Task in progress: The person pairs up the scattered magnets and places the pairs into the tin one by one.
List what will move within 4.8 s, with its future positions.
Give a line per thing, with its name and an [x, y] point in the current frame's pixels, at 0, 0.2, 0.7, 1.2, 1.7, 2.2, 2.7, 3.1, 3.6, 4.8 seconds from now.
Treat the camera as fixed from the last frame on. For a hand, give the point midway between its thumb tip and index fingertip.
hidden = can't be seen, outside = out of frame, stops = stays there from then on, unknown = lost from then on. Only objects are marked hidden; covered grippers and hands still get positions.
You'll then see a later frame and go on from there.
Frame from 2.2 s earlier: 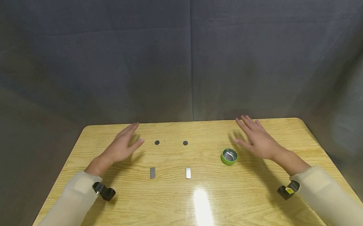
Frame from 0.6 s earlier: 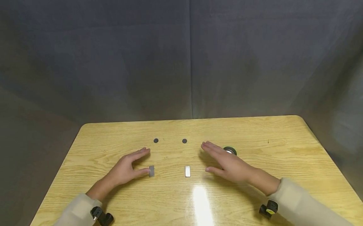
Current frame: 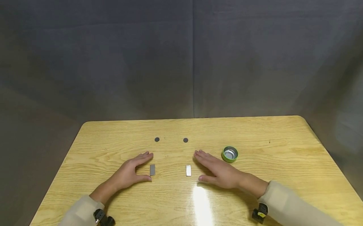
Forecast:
rectangular silver magnet: [153, 170] [153, 170] [153, 170] [153, 170] [153, 170] [153, 170] [153, 170] [153, 169] [158, 168] [166, 166]
rectangular silver magnet: [188, 170] [188, 170] [188, 170] [188, 170] [188, 170] [188, 170] [188, 170] [188, 169] [184, 168] [179, 167]
left hand: [155, 163] [156, 163] [156, 164] [156, 167] [156, 166] [156, 166] [157, 167] [158, 166] [162, 164] [170, 163]
right hand: [196, 163] [195, 164] [190, 166] [190, 167] [190, 167] [190, 166] [190, 166] [189, 166] [186, 165] [181, 163]

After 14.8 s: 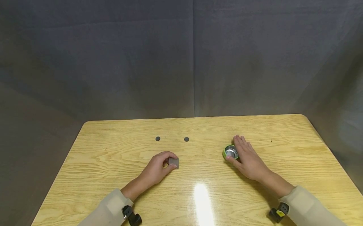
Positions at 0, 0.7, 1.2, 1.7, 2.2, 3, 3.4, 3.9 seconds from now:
rectangular silver magnet: [171, 163] [170, 160] [174, 161] [175, 159] [178, 157] [186, 152] [191, 150] [201, 147]
rectangular silver magnet: [176, 163] [175, 161] [179, 162] [180, 160] [183, 157] [192, 153] [196, 150] [206, 147]
left hand: [178, 160] [177, 157] [180, 157] [180, 155] [184, 153] [191, 149] [195, 146] [204, 144]

